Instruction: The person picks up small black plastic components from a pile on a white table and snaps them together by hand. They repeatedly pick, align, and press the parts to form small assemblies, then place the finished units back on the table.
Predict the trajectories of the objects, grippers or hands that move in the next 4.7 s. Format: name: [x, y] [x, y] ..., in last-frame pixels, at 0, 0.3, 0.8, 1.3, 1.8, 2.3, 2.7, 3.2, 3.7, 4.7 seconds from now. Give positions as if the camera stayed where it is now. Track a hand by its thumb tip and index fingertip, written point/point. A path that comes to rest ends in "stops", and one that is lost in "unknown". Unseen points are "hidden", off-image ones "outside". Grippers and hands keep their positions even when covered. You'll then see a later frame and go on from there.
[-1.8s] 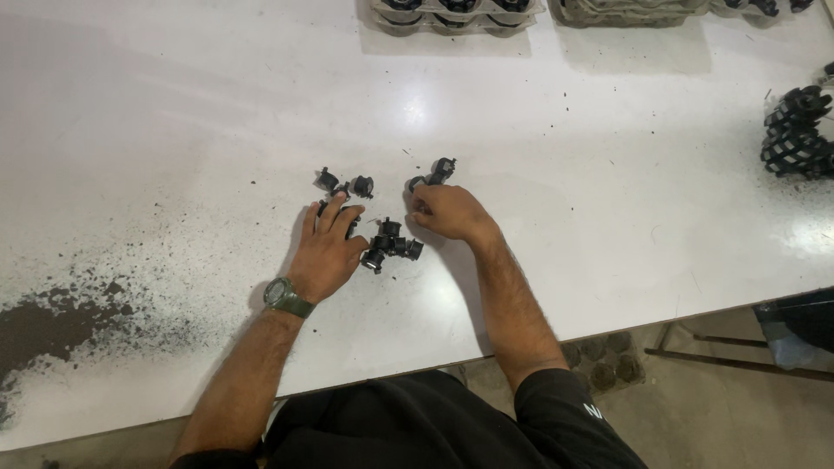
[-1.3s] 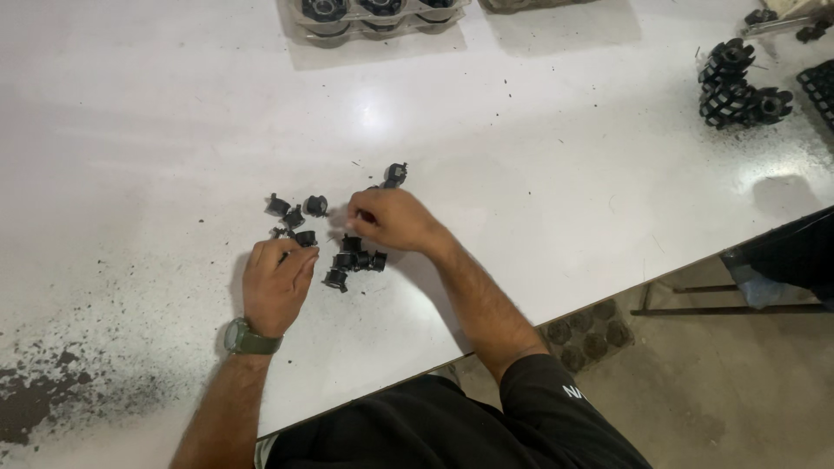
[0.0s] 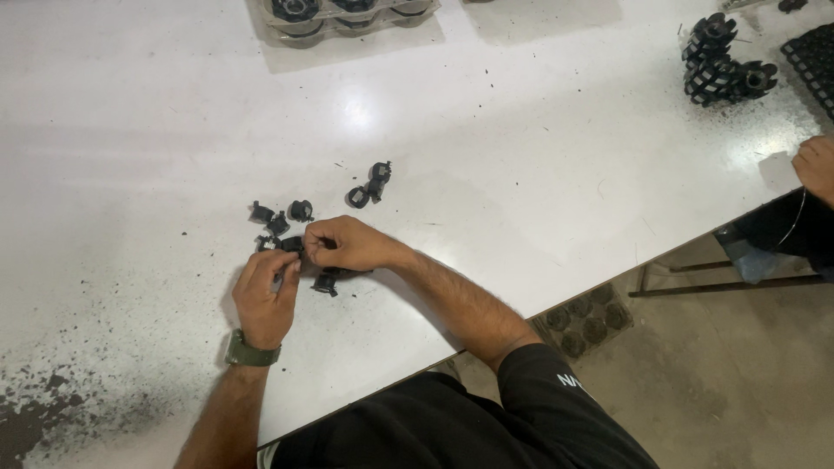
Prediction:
left hand: [296, 263]/[292, 253] [306, 268]/[304, 256] [307, 273]/[304, 265] [308, 278]/[301, 262] [310, 269]/[306, 261] [306, 260]/[301, 255] [317, 268]/[304, 241] [311, 267]/[311, 257] [298, 268]/[294, 258] [274, 265]/[268, 262]
right hand: [316, 258]/[320, 259] [318, 261]/[325, 258] [316, 273]/[324, 269] [318, 269]/[328, 264] [322, 265]/[332, 260] [325, 252]/[331, 250] [329, 249]/[336, 248] [325, 261]/[335, 258] [295, 264]/[321, 264] [271, 261]/[286, 261]

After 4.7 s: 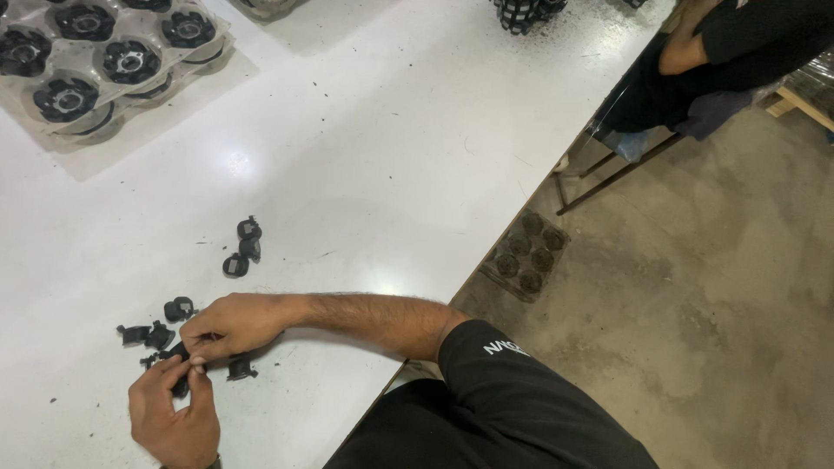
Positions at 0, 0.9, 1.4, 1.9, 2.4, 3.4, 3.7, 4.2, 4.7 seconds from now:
left hand: [198, 367]/[189, 367] [199, 365]/[191, 365] [202, 362]/[191, 359] [201, 362]/[192, 363] [203, 361]/[193, 362] [201, 375]/[193, 372] [200, 377]/[194, 376] [210, 374]/[204, 375] [215, 371]/[207, 373]
right hand: [186, 367]/[206, 358] [183, 357]/[226, 347] [189, 357]/[201, 351] [186, 354]/[220, 345] [194, 351]/[212, 345] [207, 365]/[216, 359] [204, 363]/[215, 361] [205, 366]/[222, 364] [223, 363]/[228, 359]

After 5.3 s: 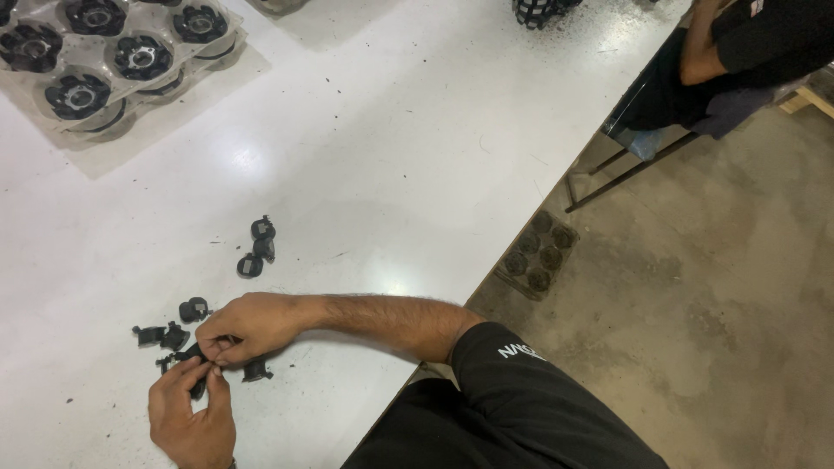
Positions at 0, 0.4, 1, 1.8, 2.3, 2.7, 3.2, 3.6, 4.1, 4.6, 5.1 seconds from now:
left hand: [217, 368]/[208, 369] [217, 368]/[207, 364] [213, 369]/[204, 368] [212, 370]/[203, 370] [215, 371]/[205, 371] [214, 372]/[207, 374] [209, 370]/[201, 373] [222, 364]/[211, 362] [234, 336]/[215, 331] [247, 325]/[224, 320] [232, 328]/[222, 325]
right hand: [223, 364]/[230, 356] [223, 363]/[230, 355] [205, 369]/[218, 364] [213, 363]/[224, 360] [219, 366]/[228, 357] [216, 366]/[225, 360] [204, 367]/[221, 364] [223, 357]/[230, 352] [244, 314]/[247, 308] [253, 306]/[254, 301] [244, 315]/[252, 311]

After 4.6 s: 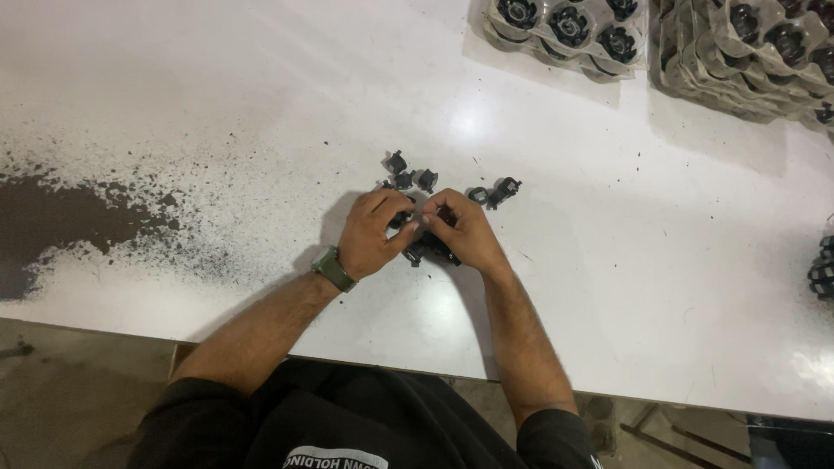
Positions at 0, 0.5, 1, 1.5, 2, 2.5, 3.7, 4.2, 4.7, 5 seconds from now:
small black round plastic component: [413, 254] [413, 254] [413, 254] [413, 254] [413, 254] [413, 254] [413, 254] [413, 249] [414, 217] [414, 217]
left hand: [416, 223]/[412, 205] [408, 214]/[407, 206] [399, 216]/[398, 210] [377, 220]/[378, 207] [373, 218]/[372, 210] [375, 220]/[373, 211] [391, 198]/[393, 179] [415, 263]/[406, 237] [400, 209]/[410, 210] [395, 202]/[414, 208]
right hand: [425, 217]/[429, 215] [416, 215]/[420, 218] [406, 209]/[414, 215] [386, 213]/[390, 217] [384, 220]/[386, 221] [387, 222]/[389, 218] [461, 201]/[462, 185] [447, 215]/[452, 208] [412, 244]/[417, 209] [406, 228]/[413, 204]

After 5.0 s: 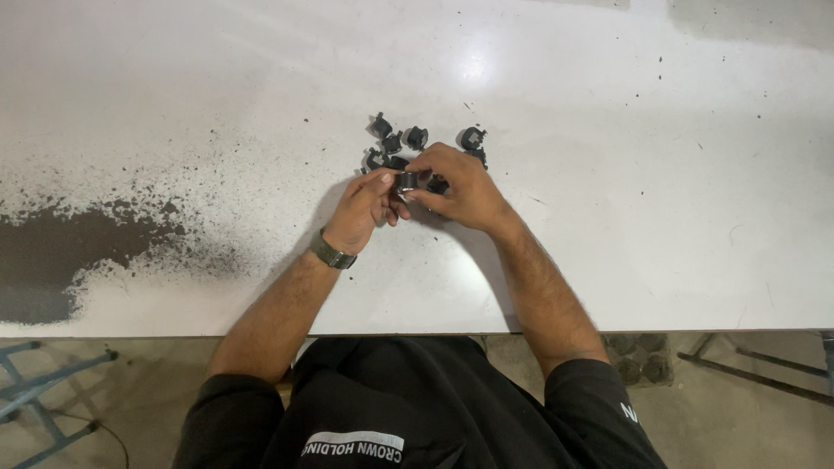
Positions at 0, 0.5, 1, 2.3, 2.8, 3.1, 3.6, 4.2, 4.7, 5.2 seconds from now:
small black round plastic component: [407, 182] [411, 181] [410, 186] [409, 191] [416, 206] [417, 208] [417, 209] [413, 211] [414, 206] [398, 191]
left hand: [391, 170]/[414, 173] [410, 199]/[408, 169] [409, 205]/[405, 179] [409, 206]/[402, 177] [418, 214]/[404, 197] [420, 216]/[405, 198] [426, 225]/[413, 197] [423, 231]/[412, 196] [420, 226]/[409, 193] [404, 202]/[395, 178]
right hand: [409, 195]/[410, 168] [414, 202]/[411, 170] [414, 205]/[410, 175] [420, 202]/[412, 178] [432, 209]/[418, 193] [432, 211]/[419, 194] [428, 222]/[419, 193] [426, 226]/[415, 192] [429, 217]/[419, 186] [452, 194]/[460, 181]

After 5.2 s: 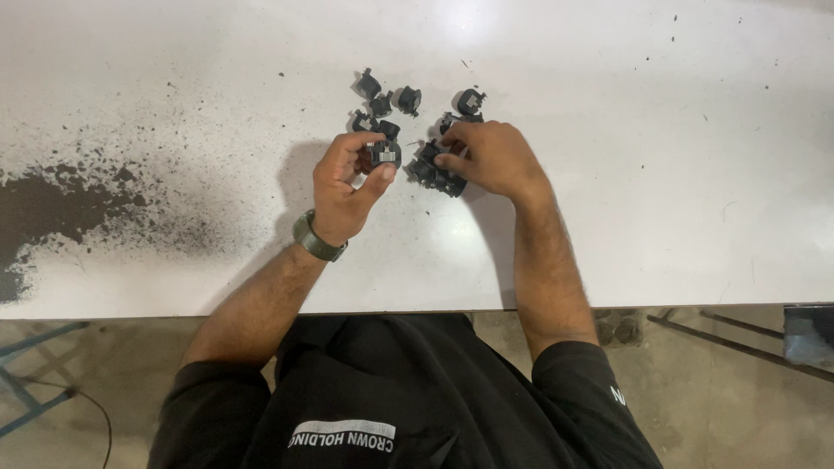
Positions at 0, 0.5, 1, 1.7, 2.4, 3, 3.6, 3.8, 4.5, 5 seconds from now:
small black round plastic component: [386, 155] [389, 154] [398, 176] [392, 174] [385, 174] [376, 204] stops
small black round plastic component: [430, 152] [429, 147] [427, 173] [421, 174] [411, 177] [403, 173] stops
left hand: [391, 167]/[380, 140] [395, 169]/[386, 137] [403, 195]/[399, 159] [392, 190]/[392, 156] [395, 189]/[395, 156] [394, 181]/[393, 161] [390, 179]/[391, 164] stops
right hand: [441, 158]/[450, 144] [445, 156]/[430, 136] [447, 174]/[426, 155] [437, 183]/[421, 158] [427, 192]/[419, 166] [419, 182]/[409, 159] [419, 173]/[412, 164] [419, 175]/[415, 163] [420, 176]/[422, 172] [411, 173]/[420, 171]

